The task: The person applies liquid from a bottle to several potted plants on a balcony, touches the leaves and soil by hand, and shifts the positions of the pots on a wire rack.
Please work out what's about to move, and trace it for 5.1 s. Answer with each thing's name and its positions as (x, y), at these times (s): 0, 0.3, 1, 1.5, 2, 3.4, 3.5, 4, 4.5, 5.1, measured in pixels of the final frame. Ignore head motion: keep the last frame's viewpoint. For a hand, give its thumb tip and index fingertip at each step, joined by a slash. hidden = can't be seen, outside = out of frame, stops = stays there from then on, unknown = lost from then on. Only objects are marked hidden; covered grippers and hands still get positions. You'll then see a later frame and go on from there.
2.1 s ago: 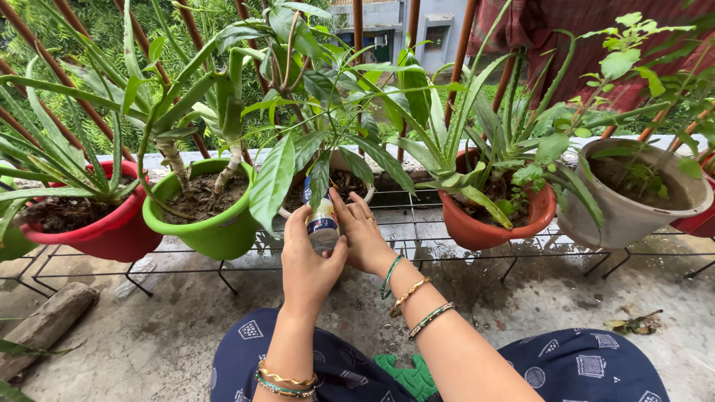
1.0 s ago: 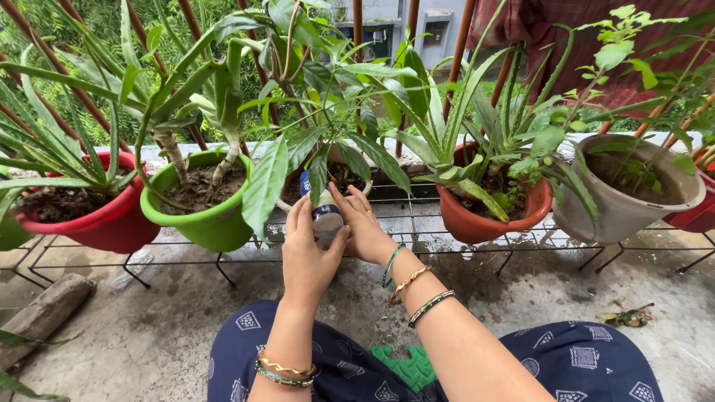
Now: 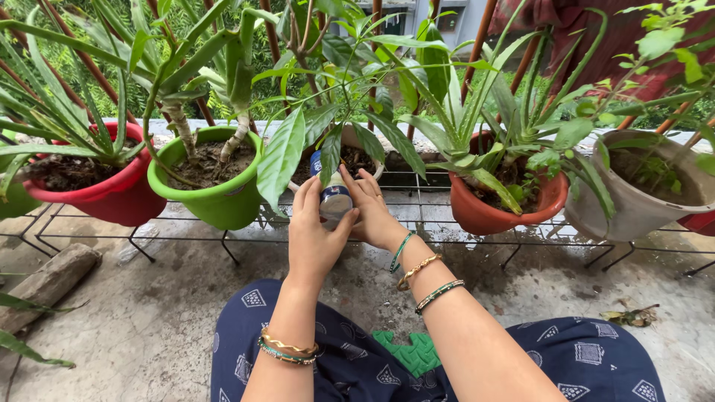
small bottle with blue label: (332, 190) (332, 190) (329, 196) (325, 201) (320, 204) (309, 189) (311, 191) (320, 209) (314, 199) (313, 199)
left hand: (355, 212)/(319, 178) (355, 211)/(319, 178) (352, 213)/(317, 176) (343, 211)/(317, 174) (340, 214)/(311, 179) (329, 216)/(303, 178) (331, 214)/(305, 178) (335, 217)/(302, 178) (330, 215)/(304, 177) (330, 213)/(303, 176)
right hand: (342, 229)/(342, 167) (342, 228)/(344, 166) (347, 229)/(343, 167) (349, 232)/(342, 172) (349, 231)/(341, 173) (345, 225)/(346, 179) (347, 225)/(344, 177) (354, 225)/(348, 172) (347, 230)/(345, 182) (344, 229)/(350, 172)

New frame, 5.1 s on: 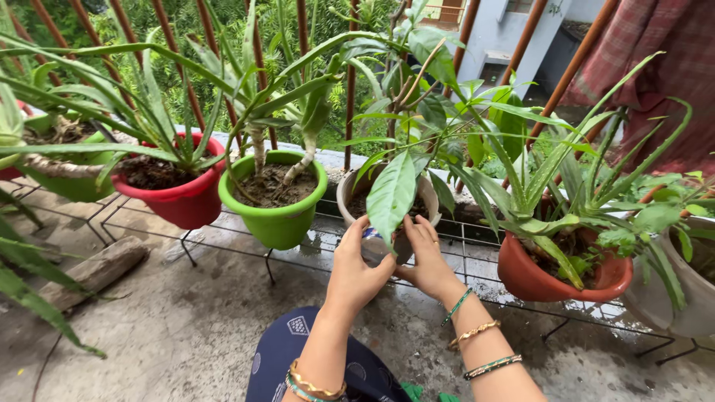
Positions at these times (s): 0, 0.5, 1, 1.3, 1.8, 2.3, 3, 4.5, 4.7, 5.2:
left hand: (391, 254)/(370, 214) (391, 255)/(376, 218) (396, 256)/(383, 220) (397, 259)/(386, 224) (398, 256)/(381, 216) (398, 259)/(378, 219) (402, 257)/(390, 224) (399, 261)/(384, 218) (401, 262)/(385, 222) (402, 258)/(387, 224)

